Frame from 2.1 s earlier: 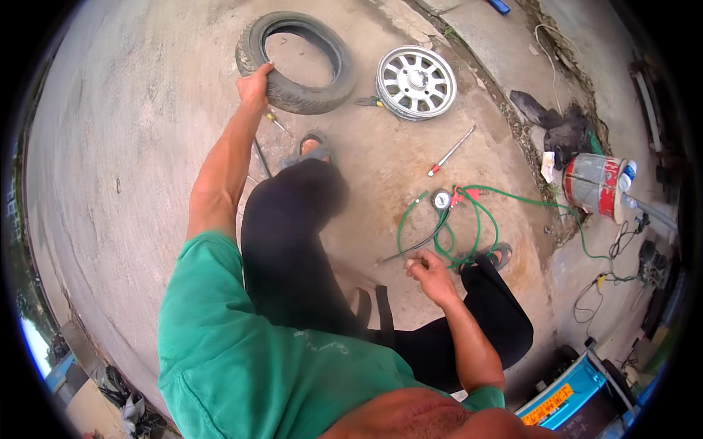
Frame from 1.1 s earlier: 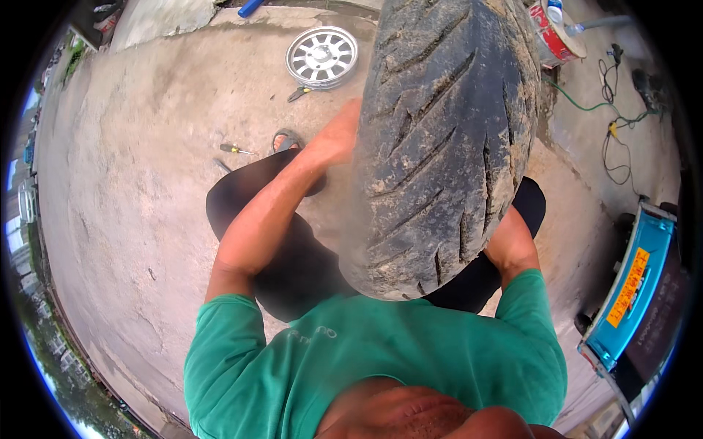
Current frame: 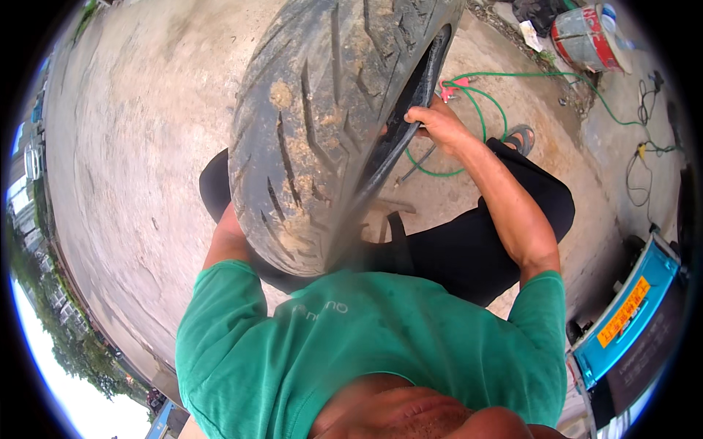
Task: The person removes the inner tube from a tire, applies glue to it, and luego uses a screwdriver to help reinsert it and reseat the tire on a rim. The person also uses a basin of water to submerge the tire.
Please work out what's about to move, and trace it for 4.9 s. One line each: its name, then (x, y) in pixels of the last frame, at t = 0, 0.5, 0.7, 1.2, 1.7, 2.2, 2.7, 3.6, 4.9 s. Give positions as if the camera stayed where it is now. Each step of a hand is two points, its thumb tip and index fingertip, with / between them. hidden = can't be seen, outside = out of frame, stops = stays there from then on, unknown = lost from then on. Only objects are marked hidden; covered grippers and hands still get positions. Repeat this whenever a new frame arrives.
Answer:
black rubber tire: (343, 121) (438, 118) (425, 97) (408, 96) (391, 86) stops
yellow and black handled screwdriver: (252, 98) (252, 98) (252, 98) (252, 98) (248, 97) (273, 77) (303, 56) (372, 67) (372, 76)
left hand: (379, 125)/(378, 86) (371, 106)/(355, 76) (364, 98)/(345, 73) (366, 102)/(355, 93) (266, 94)/(263, 90) (257, 108)/(257, 105) (306, 55)/(305, 56) (376, 69)/(369, 58) (375, 82)/(367, 73)
right hand: (409, 115)/(402, 101) (468, 81)/(435, 79) (504, 78)/(466, 72) (417, 97)/(448, 73) (406, 85)/(440, 65) (413, 95)/(444, 75) (405, 72)/(434, 61) (402, 72)/(428, 60) (397, 75)/(422, 57)

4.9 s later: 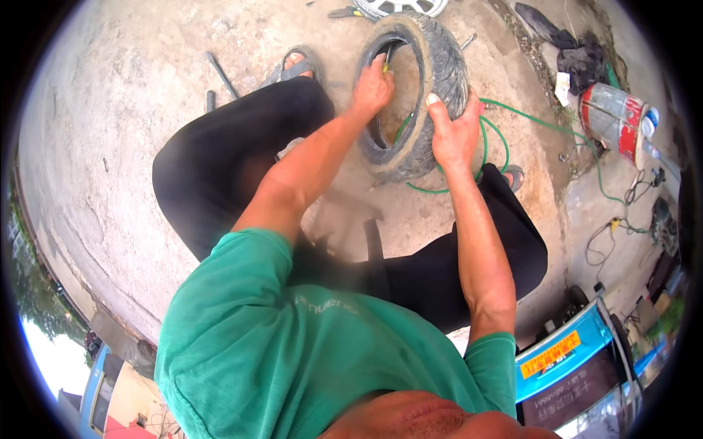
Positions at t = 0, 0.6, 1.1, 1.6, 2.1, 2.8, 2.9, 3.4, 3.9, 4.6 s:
black rubber tire: (412, 98) (413, 97) (416, 102) (409, 100) (396, 101) (394, 99) (394, 98) (399, 99) (396, 97) (403, 98)
left hand: (387, 74)/(381, 59) (383, 69)/(386, 56) (384, 78)/(386, 69) (363, 98)/(362, 91) (358, 127)/(360, 117) (354, 108)/(355, 106) (352, 95)/(352, 93) (356, 83)/(355, 80) (354, 108)/(355, 103) (359, 110)/(359, 111)
right hand: (431, 96)/(463, 82) (434, 97)/(466, 86) (452, 110)/(478, 99) (425, 112)/(466, 92) (408, 114)/(450, 84) (407, 113)/(452, 83) (405, 113)/(450, 83) (407, 109)/(452, 82) (402, 102)/(450, 76) (413, 98)/(457, 79)

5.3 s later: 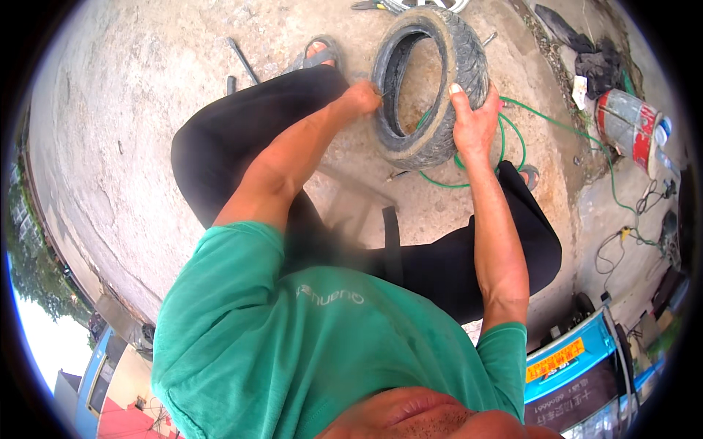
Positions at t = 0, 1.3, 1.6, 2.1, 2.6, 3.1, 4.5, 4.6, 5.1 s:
black rubber tire: (429, 89) (419, 87) (420, 87) (417, 87) (411, 87) (402, 99) (487, 134) (483, 124) (479, 128)
yellow and black handled screwdriver: (377, 91) (381, 84) (386, 85) (384, 74) (375, 81) (363, 91) (474, 47) (472, 44) (458, 192)
left hand: (379, 99)/(379, 95) (385, 67)/(386, 60) (386, 73)/(385, 67) (383, 76)/(383, 70) (378, 90)/(376, 90) (360, 103)/(346, 106) (493, 23)/(505, 50) (499, 26)/(514, 51) (441, 232)/(461, 182)
right hand: (449, 87)/(485, 77) (426, 92)/(472, 72) (424, 93)/(471, 72) (422, 92)/(470, 72) (417, 96)/(464, 73) (400, 115)/(407, 92) (527, 170)/(491, 112) (500, 176)/(482, 115) (596, 118)/(549, 89)

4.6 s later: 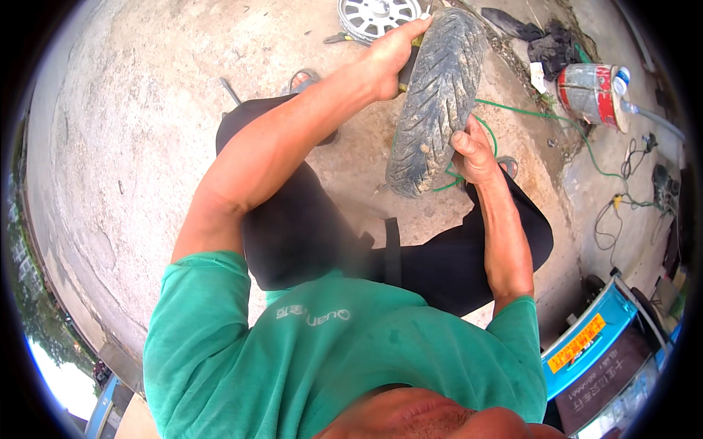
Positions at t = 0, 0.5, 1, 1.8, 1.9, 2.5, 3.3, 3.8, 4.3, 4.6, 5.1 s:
black rubber tire: (437, 102) (436, 108) (426, 94) (410, 87) (409, 86) (401, 93) (407, 88) (408, 89) (406, 89) (405, 90) (381, 102)
yellow and black handled screwdriver: (416, 44) (430, 164) (357, 143) (362, 131) (365, 127) hidden hidden hidden hidden hidden (344, 24)
left hand: (431, 24)/(451, 42) (423, 201)/(432, 157) (349, 152)/(347, 142) (356, 142)/(360, 126) (360, 137)/(364, 122) (388, 110)/(387, 107) (390, 110)/(390, 109) (386, 92)/(384, 90) (407, 124)/(408, 123) (379, 96)/(378, 92) (345, 40)/(348, 36)
right hand: (458, 133)/(437, 99) (528, 69)/(484, 61) (450, 81)/(431, 66) (423, 96)/(451, 79) (418, 97)/(456, 74) (408, 136)/(443, 97) (421, 119)/(454, 85) (421, 124)/(455, 91) (418, 119)/(451, 87) (410, 124)/(445, 92) (360, 166)/(390, 130)

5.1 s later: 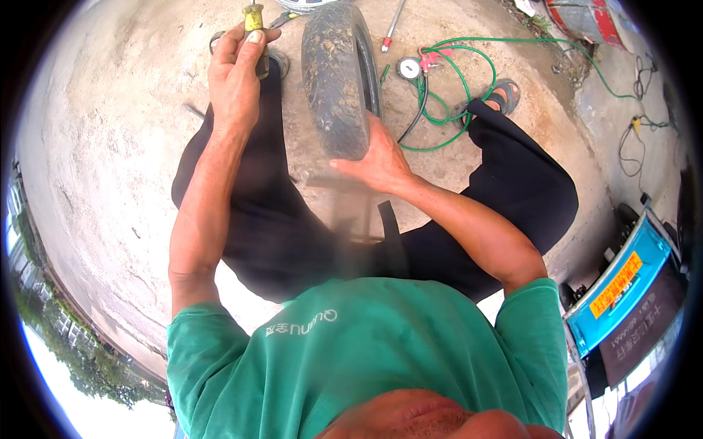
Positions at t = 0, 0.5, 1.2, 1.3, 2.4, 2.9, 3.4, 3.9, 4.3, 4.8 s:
black rubber tire: (341, 81) (346, 90) (320, 86) (322, 86) (332, 80) (332, 78) stops
yellow and black handled screwdriver: (254, 19) (377, 22) (378, 75) (372, 73) hidden (369, 106) (371, 105) (370, 95) hidden hidden
left hand: (261, 36)/(267, 27) (357, 31)/(353, 18) (325, 28)/(299, 10) (332, 32)/(305, 12) (341, 38)/(315, 14) stops
right hand: (339, 162)/(362, 108) (364, 23)/(351, 31) (384, 86)/(381, 68) (378, 83)/(376, 73) (376, 90)/(377, 88) (380, 117)/(383, 117) (367, 106)/(368, 121) (369, 104)/(378, 103) (378, 90)/(374, 72) (383, 96)/(374, 84)

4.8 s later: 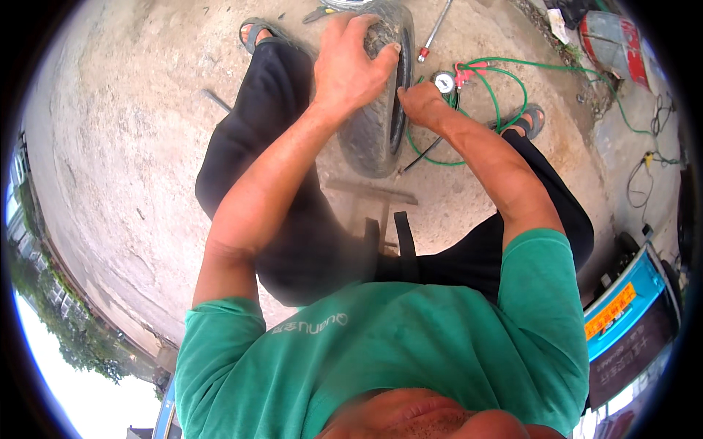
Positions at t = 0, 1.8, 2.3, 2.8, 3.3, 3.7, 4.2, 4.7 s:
right hand: (414, 107)/(405, 94) (408, 118)/(405, 109) (405, 97)/(406, 91) (407, 106)/(407, 103) (408, 125)/(405, 122) (404, 97)/(404, 96) (411, 126)/(406, 119) (403, 97)/(404, 88)

